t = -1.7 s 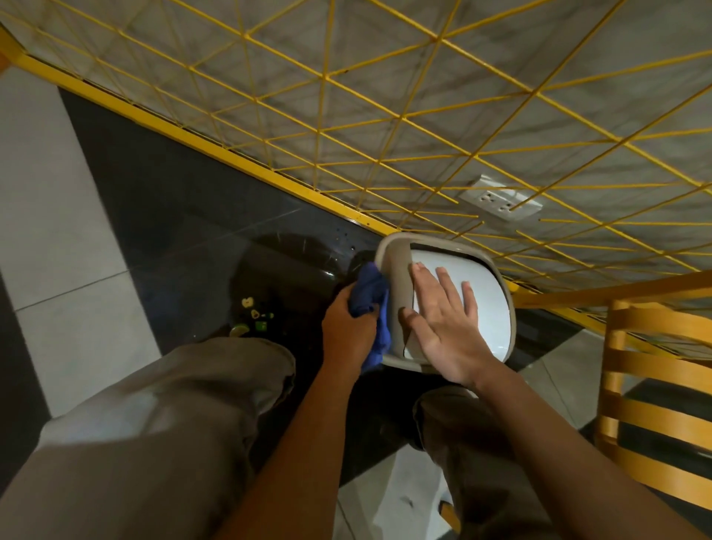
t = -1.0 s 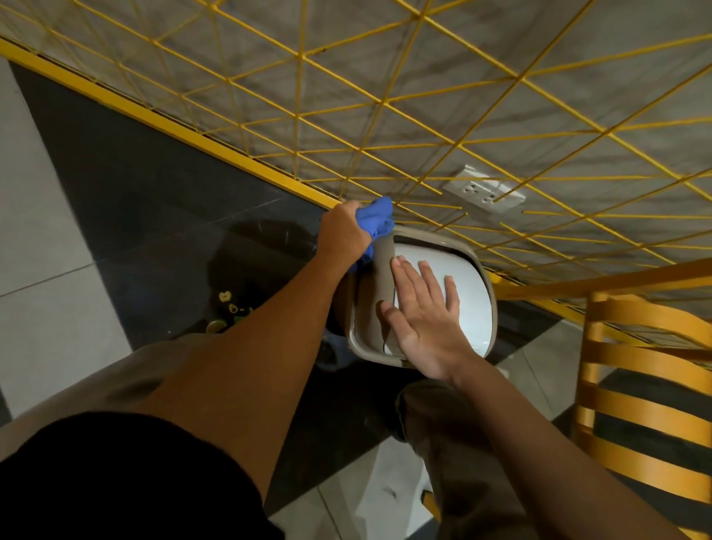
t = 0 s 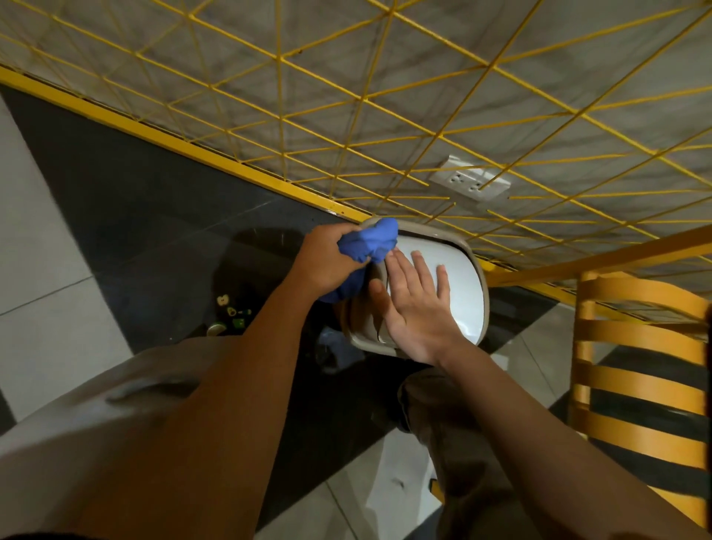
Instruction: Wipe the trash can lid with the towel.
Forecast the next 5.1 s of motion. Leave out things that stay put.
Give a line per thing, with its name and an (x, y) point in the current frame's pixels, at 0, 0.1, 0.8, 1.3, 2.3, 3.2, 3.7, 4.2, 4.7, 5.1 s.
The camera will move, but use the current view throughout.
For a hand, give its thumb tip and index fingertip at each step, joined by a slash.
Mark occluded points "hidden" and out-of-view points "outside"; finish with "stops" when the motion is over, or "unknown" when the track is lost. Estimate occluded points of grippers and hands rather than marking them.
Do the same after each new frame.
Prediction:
blue towel: (365, 247) (368, 245) (347, 325) (348, 263) (343, 346) (508, 336) (423, 405) (466, 258) (434, 252) (451, 292)
small trash can with white swing lid: (415, 289) (416, 289) (416, 291) (413, 290) (424, 301) (427, 301) (401, 298) (395, 283) (386, 282) (379, 279)
left hand: (368, 254)/(365, 242) (367, 249)/(366, 238) (348, 318)/(343, 314) (346, 261)/(341, 264) (342, 324)/(330, 311) (400, 346)/(377, 303) (360, 248)/(347, 228) (366, 374)/(366, 365) (394, 362)/(400, 363) (366, 329)/(352, 292)
right hand: (375, 283)/(387, 248) (374, 285)/(387, 247) (383, 285)/(388, 245) (382, 288)/(387, 247) (393, 275)/(401, 239) (511, 316)/(492, 328) (401, 381)/(405, 378) (452, 230)/(448, 261) (434, 188)/(412, 223) (461, 230)/(436, 257)

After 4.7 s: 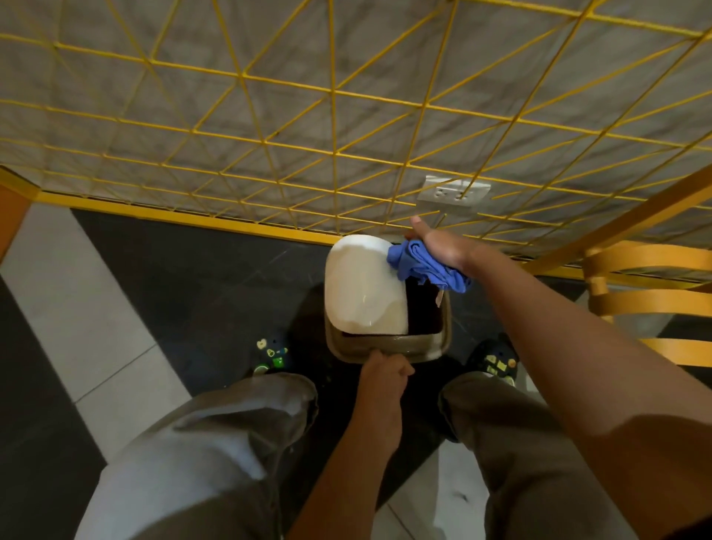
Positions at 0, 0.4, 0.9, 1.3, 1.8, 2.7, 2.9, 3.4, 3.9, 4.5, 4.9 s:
blue towel: (425, 265) (446, 298) (449, 368) (434, 298) (393, 303) (436, 354) (452, 315) (443, 336) (407, 400) (402, 352) (375, 346)
small trash can with white swing lid: (385, 301) (380, 299) (386, 298) (373, 297) (375, 297) (379, 296) (381, 297) (379, 296) (380, 297) (368, 296) (372, 292)
left hand: (403, 369)/(405, 369) (373, 344)/(358, 315) (345, 286)/(347, 265) (376, 267)/(376, 222) (371, 269)/(374, 228) (427, 274)/(438, 243) (429, 276)/(440, 243) (427, 276)/(438, 242) (428, 273)/(437, 227) (380, 307)/(360, 227) (384, 303)/(362, 227)
right hand: (407, 212)/(403, 243) (439, 241)/(428, 269) (432, 308)/(423, 313) (424, 293)/(434, 260) (392, 306)/(396, 280) (442, 336)/(438, 329) (461, 299)/(459, 288) (445, 322)/(441, 309) (418, 381)/(413, 368) (401, 356)/(416, 327) (354, 356)/(359, 336)

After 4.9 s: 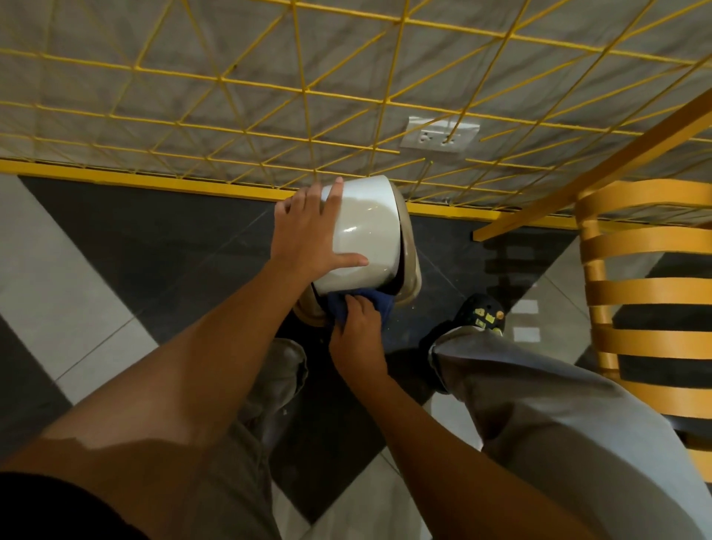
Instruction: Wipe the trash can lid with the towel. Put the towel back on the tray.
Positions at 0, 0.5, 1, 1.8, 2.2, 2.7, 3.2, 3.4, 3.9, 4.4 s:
blue towel: (360, 304) (375, 297) (386, 333) (425, 336) (429, 340) (523, 321) outside outside hidden outside
small trash can with white swing lid: (354, 247) (356, 248) (357, 252) (360, 245) (363, 247) (368, 253) (368, 253) (368, 253) (368, 253) hidden
left hand: (367, 258)/(339, 175) (368, 260)/(340, 177) (366, 256)/(335, 176) (307, 262)/(300, 229) (315, 265)/(289, 235) (474, 310)/(468, 296) unknown
right hand: (339, 315)/(343, 294) (352, 313)/(364, 288) (395, 314)/(398, 294) (408, 291)/(402, 260) (416, 298)/(410, 274) (550, 276)/(501, 280) outside outside unknown

